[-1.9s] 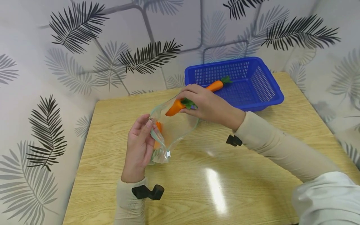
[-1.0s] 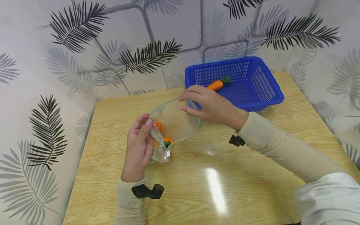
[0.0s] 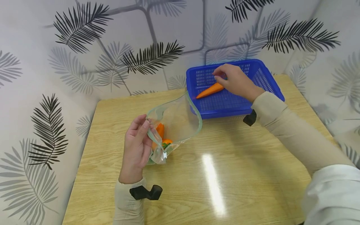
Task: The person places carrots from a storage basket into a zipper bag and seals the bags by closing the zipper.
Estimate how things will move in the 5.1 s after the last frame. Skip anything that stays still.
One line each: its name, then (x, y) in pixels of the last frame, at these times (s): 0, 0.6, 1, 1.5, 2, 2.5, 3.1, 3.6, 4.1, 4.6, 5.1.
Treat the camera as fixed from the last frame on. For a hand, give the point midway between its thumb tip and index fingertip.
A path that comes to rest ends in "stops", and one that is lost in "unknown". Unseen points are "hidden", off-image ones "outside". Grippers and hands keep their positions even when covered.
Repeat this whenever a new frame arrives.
orange toy carrot with green leaves: (213, 89) (213, 89) (213, 89) (210, 88) (208, 89) (207, 85) (207, 88) (206, 85) (201, 69) (184, 58) hidden
right hand: (212, 79) (217, 80) (215, 82) (216, 86) (215, 92) (216, 91) (216, 93) (211, 88) (212, 75) (215, 69) (220, 67)

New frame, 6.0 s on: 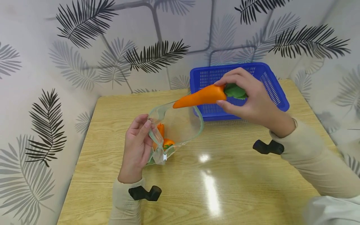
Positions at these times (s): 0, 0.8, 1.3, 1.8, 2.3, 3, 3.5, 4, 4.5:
clear zipper bag with green dinosaur print: (174, 129) (175, 130) (175, 130) (174, 130) (176, 130) (177, 130) (179, 134) (179, 134) (191, 128)
orange toy carrot with green leaves: (168, 144) (170, 144) (169, 145) (168, 144) (168, 144) (168, 146) (170, 149) (179, 153) (194, 156)
orange toy carrot with green leaves: (207, 96) (184, 109) (179, 112) (178, 114) (172, 136) (174, 138) (178, 143) (185, 143) (200, 144)
left hand: (152, 119) (154, 120) (154, 120) (153, 120) (154, 120) (153, 118) (156, 117) (154, 117) (148, 126)
right hand: (216, 96) (192, 108) (183, 112) (182, 113) (187, 107) (194, 102) (200, 109) (210, 102) (224, 90)

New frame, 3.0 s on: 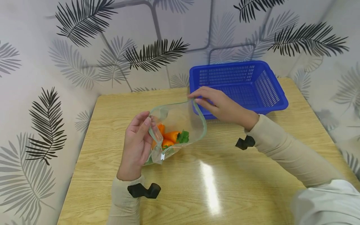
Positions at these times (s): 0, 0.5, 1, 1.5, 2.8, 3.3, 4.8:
clear zipper bag with green dinosaur print: (177, 128) (178, 132) (179, 132) (190, 126) (201, 119) (201, 120) (206, 128)
orange toy carrot with green leaves: (168, 144) (170, 147) (178, 150) (193, 153) (191, 145) (191, 146) (193, 148)
orange toy carrot with green leaves: (174, 136) (177, 140) (184, 141) (199, 141) (203, 137) (201, 139) (202, 142)
left hand: (153, 116) (155, 115) (153, 115) (148, 124) (153, 112) (154, 110) (164, 115)
right hand: (193, 100) (199, 107) (209, 100) (223, 88) (251, 81) (250, 78) (161, 112)

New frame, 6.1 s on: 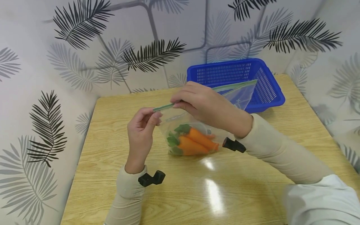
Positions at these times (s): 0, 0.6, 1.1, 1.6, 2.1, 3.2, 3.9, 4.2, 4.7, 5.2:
clear zipper bag with green dinosaur print: (201, 123) (199, 121) (196, 121) (193, 120) (187, 122) (153, 116) (146, 97) (145, 91) (148, 81) (145, 99)
orange toy carrot with green leaves: (191, 146) (189, 145) (187, 146) (185, 146) (179, 147) (153, 143) (149, 123) (147, 114) (150, 94) hidden
orange toy carrot with green leaves: (200, 137) (199, 138) (198, 138) (197, 138) (190, 139) (168, 137) (161, 117) (159, 110) (160, 89) hidden
left hand: (161, 113) (158, 113) (154, 112) (150, 113) (145, 111) (107, 97) (105, 76) (108, 66) (113, 65) (113, 100)
right hand: (176, 106) (199, 99) (225, 91) (241, 87) (236, 95) (193, 88) (178, 69) (177, 65) (180, 70) (174, 103)

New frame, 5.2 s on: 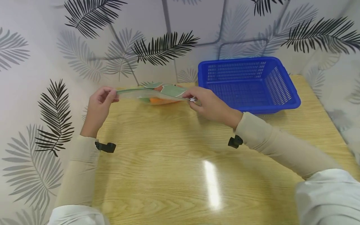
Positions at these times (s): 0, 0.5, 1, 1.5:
clear zipper bag with green dinosaur print: (156, 94) (166, 106) (166, 112) hidden
left hand: (123, 94) (137, 127) (142, 137) unknown
right hand: (186, 101) (189, 125) (190, 136) unknown

